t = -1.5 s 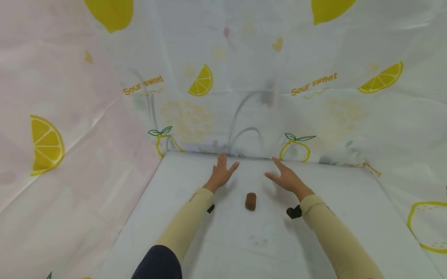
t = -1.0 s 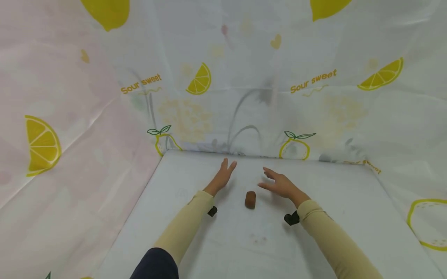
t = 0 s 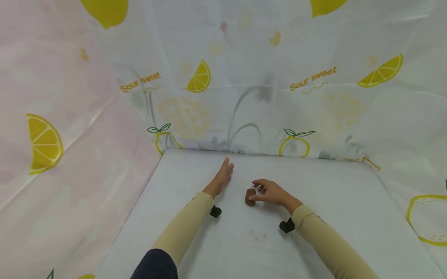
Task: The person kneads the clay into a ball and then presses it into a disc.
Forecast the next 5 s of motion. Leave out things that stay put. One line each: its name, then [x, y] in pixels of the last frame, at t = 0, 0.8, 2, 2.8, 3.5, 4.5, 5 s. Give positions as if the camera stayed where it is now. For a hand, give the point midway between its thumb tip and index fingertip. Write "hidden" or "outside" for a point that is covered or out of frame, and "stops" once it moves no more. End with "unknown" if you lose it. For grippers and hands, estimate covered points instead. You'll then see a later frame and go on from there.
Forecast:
brown lump of clay: [250, 197] [249, 196] [243, 170] [243, 171] [242, 175] [240, 175] [244, 175]
left hand: [227, 161] [227, 162] [229, 158] [230, 156] [230, 155] [240, 162] [234, 155]
right hand: [248, 191] [245, 195] [239, 172] [237, 170] [235, 168] [240, 158] [245, 157]

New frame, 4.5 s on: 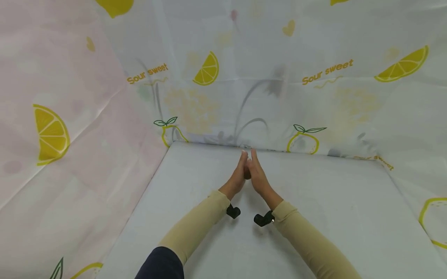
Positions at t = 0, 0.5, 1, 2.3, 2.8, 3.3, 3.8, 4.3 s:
left hand: [248, 158] [241, 151] [236, 150] [239, 148] [237, 147] [241, 164] [242, 150] [240, 147]
right hand: [248, 154] [253, 154] [246, 160] [254, 154] [246, 157] [249, 152] [258, 148] [250, 157]

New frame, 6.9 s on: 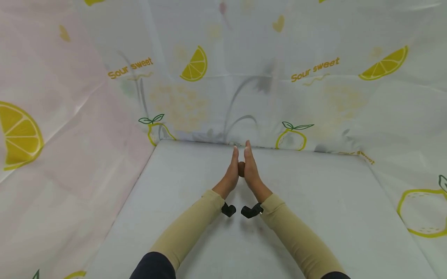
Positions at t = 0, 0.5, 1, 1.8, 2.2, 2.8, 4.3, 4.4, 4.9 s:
right hand: [244, 145] [243, 148] [240, 154] [242, 145] [245, 145] [241, 152] [242, 151] [241, 151] [242, 145]

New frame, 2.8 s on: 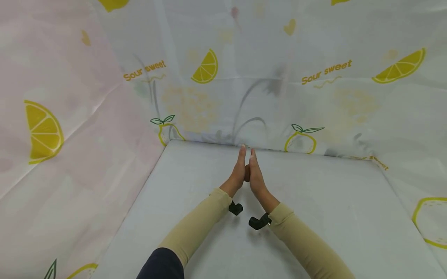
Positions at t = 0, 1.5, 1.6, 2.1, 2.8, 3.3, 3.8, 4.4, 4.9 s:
right hand: [249, 154] [250, 153] [250, 152] [251, 146] [255, 149] [249, 153] [256, 144] [249, 152] [250, 149]

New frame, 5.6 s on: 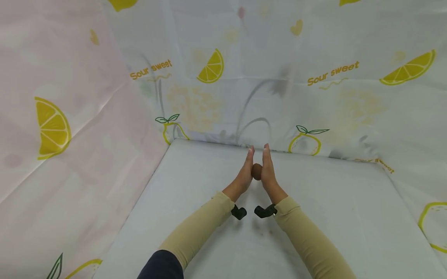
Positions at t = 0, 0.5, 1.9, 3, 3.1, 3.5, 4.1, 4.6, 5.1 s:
right hand: [262, 147] [256, 154] [258, 151] [261, 144] [262, 146] [256, 154] [261, 146] [264, 146] [257, 153]

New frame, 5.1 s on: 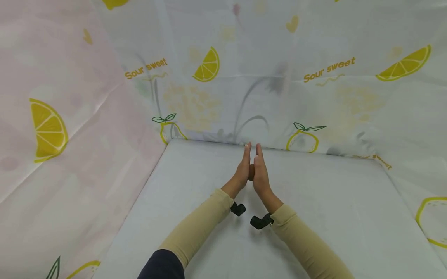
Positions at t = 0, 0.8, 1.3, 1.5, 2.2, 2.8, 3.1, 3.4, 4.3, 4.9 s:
right hand: [254, 151] [258, 144] [254, 151] [252, 152] [258, 142] [256, 150] [254, 151] [254, 149] [262, 145] [254, 152]

